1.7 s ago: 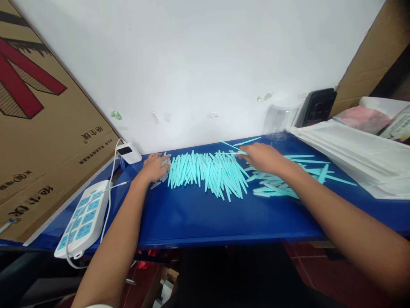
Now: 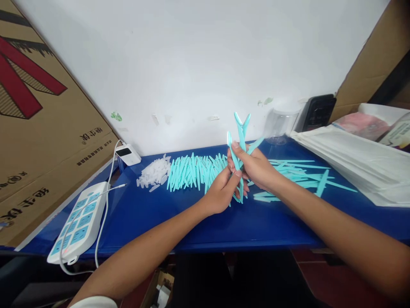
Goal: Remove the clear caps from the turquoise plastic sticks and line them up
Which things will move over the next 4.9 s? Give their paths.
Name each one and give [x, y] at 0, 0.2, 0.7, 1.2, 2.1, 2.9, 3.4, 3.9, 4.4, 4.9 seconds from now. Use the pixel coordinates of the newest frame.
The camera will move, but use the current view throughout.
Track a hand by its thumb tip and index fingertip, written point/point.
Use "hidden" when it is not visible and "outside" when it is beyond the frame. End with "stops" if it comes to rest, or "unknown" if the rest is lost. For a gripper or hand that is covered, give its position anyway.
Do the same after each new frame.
bunch of turquoise plastic sticks: [242, 145] [242, 144] [242, 146] [263, 138] [227, 155] [226, 163] [216, 156] [215, 155] stops
turquoise plastic stick: hidden hidden hidden hidden hidden hidden [231, 147] [232, 161] [234, 157] [251, 140]
left hand: [245, 170]/[243, 178] [238, 168]/[238, 178] [235, 166]/[239, 180] [232, 167]/[233, 180] [219, 158]/[224, 163] [225, 161]/[229, 177] [216, 159]/[217, 170] [218, 159]/[220, 169] [220, 157]/[220, 169] [215, 158]/[219, 167]
right hand: [231, 142]/[228, 157] [232, 140]/[228, 155] [230, 140]/[227, 156] [265, 116]/[245, 138] [224, 154]/[234, 185] [218, 164]/[229, 197] [223, 152]/[227, 172] [219, 161]/[226, 172] [217, 162]/[234, 171] [242, 141]/[247, 150]

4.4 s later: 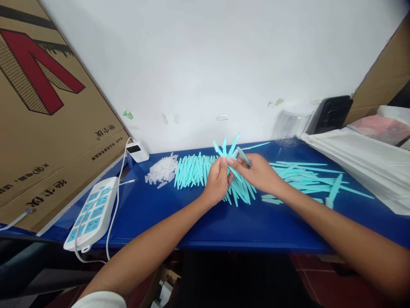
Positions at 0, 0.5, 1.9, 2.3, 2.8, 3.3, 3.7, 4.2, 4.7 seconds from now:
turquoise plastic stick: [243, 157] [262, 140] [244, 153] [236, 163] [237, 167] [235, 164] stops
left hand: [229, 156]/[229, 169] [223, 158]/[227, 167] [230, 160]/[227, 166] [229, 154]/[226, 159] [230, 155]/[227, 161] [230, 156]/[227, 161] [232, 156]/[226, 163] [229, 155]/[225, 161] [224, 152]/[221, 157]
right hand: [226, 161]/[243, 171] [253, 141]/[257, 150] [233, 156]/[242, 165] [227, 168]/[234, 175] [231, 160]/[236, 179] [231, 166]/[241, 173] [231, 163]/[237, 171] [231, 162]/[236, 172] [230, 168]/[239, 174]

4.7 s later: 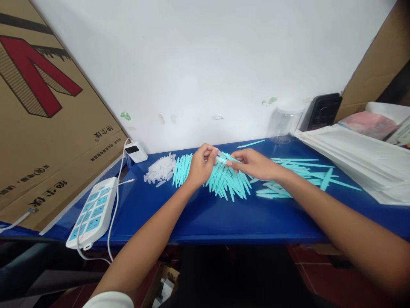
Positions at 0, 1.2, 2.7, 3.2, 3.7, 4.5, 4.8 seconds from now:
handful of turquoise plastic sticks: hidden hidden [271, 160] hidden hidden [226, 169] [226, 167]
left hand: [219, 149]/[217, 155] [178, 153]/[177, 154] [178, 153]/[177, 156] [182, 154]/[181, 157] [189, 156]/[188, 160] [213, 167]/[205, 179] [212, 165]/[204, 178]
right hand: [225, 165]/[234, 171] [239, 155]/[242, 157] [259, 161]/[265, 159] unknown

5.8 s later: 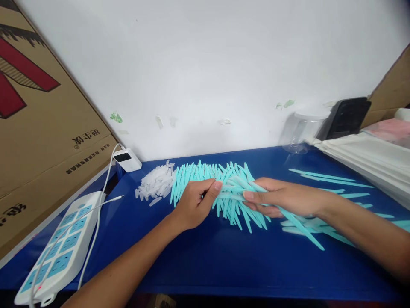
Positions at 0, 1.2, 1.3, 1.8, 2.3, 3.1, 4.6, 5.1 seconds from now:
handful of turquoise plastic sticks: [249, 191] [247, 186] [246, 184] [254, 171] [247, 185] [242, 205] [246, 208] [246, 201]
left hand: [217, 182]/[205, 200] [235, 189]/[232, 200] [227, 182]/[224, 197] [165, 164]/[161, 168] [215, 175]/[217, 169] [229, 194]/[230, 196] [225, 188]/[226, 183] [190, 166]/[190, 169]
right hand: [245, 195]/[261, 213] [236, 194]/[256, 204] [236, 193]/[256, 203] [244, 171]/[248, 183] [239, 194]/[254, 209] [234, 214]/[244, 228] [241, 219]/[250, 232] [244, 208]/[260, 223]

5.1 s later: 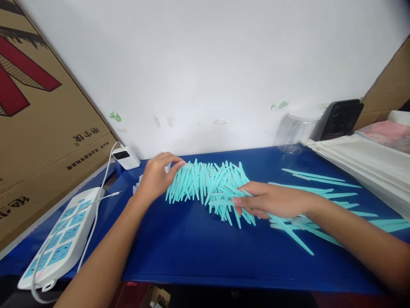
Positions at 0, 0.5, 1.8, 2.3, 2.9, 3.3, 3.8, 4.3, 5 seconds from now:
handful of turquoise plastic sticks: [234, 198] [236, 188] [240, 183] [234, 176] [249, 158] [270, 145] [273, 142] [264, 153] [242, 163]
turquoise plastic stick: hidden hidden hidden hidden [244, 195] [230, 175] [222, 170] [220, 167] [206, 160]
left hand: [184, 164]/[184, 167] [153, 166]/[152, 168] [218, 188]/[218, 180] [227, 185]/[224, 195] [250, 213]/[236, 223] [231, 191]/[220, 205] [223, 185]/[214, 198] [221, 183]/[210, 196] [210, 172]/[202, 186]
right hand: [231, 204]/[247, 218] [233, 192]/[256, 205] [227, 186]/[244, 198] [229, 178]/[243, 196] [243, 152]/[249, 175] [263, 137]/[268, 159] [264, 135]/[258, 146] [244, 152]/[261, 163] [235, 162]/[241, 177]

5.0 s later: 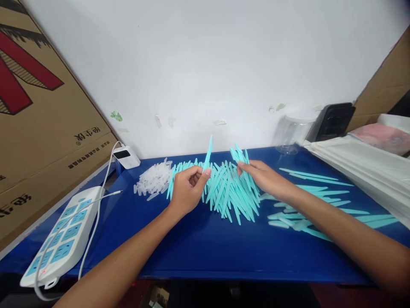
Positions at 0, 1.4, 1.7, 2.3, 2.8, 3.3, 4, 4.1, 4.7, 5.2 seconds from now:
turquoise plastic stick: [208, 159] [209, 160] [208, 159] [240, 172] [233, 186] [243, 174] hidden hidden hidden hidden
left hand: [211, 171]/[204, 185] [213, 172]/[203, 186] [212, 172]/[207, 184] [229, 188]/[227, 198] [225, 190]/[220, 194] [175, 160]/[172, 168] [187, 168]/[178, 172] [207, 190]/[187, 187] [222, 214]/[224, 176] [223, 229]/[202, 205]
right hand: [236, 161]/[242, 176] [227, 195]/[239, 200] [226, 243]/[249, 234] [241, 158]/[230, 167] [226, 190]/[232, 200] [237, 170]/[244, 186] [255, 190]/[261, 188] [253, 203]/[262, 199] [245, 184]/[258, 187] [235, 192]/[260, 196]

